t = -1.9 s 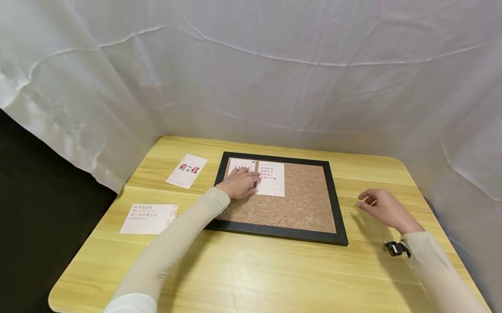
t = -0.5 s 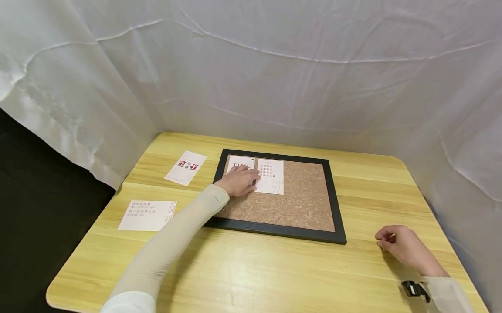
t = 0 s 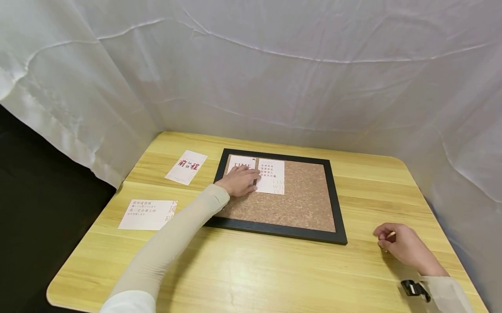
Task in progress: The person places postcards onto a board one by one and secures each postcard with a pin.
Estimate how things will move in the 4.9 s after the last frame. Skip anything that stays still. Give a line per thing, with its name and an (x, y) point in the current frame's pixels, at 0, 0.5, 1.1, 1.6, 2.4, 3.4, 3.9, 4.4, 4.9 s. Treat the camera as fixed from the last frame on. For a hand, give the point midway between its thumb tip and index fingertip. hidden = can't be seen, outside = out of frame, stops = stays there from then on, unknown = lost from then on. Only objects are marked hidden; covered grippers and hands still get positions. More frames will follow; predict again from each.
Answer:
small metal pushpin: hidden hidden hidden hidden (365, 233) (359, 222) (352, 215) (343, 197) (333, 183)
right hand: (377, 239) (370, 235) (368, 231) (365, 231) (366, 234) (358, 226) (352, 217) (343, 199) (334, 184)

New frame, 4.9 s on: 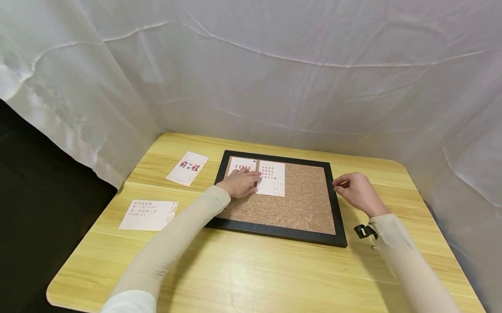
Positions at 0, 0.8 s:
small metal pushpin: (333, 185) (312, 167)
right hand: (335, 187) (315, 170)

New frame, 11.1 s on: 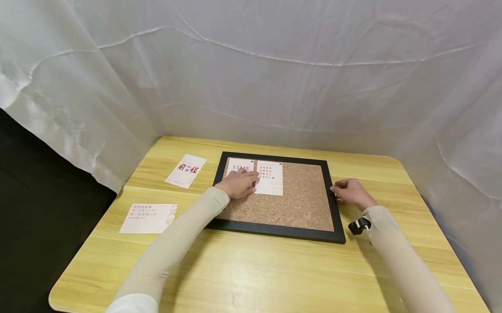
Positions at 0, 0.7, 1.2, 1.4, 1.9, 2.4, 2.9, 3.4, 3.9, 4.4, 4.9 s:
left hand: (257, 188) (259, 187) (258, 184) (252, 178) (219, 163) (190, 158) (183, 179) (183, 179) (179, 178) stops

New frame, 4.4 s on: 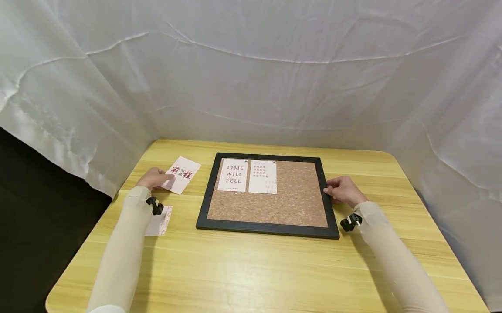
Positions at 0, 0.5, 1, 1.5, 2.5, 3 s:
white postcard with large red Chinese characters: (180, 175) (183, 175) (184, 174) (190, 167) (216, 159) (227, 155)
left hand: (170, 179) (171, 177) (173, 176) (180, 171) (205, 163) (215, 159)

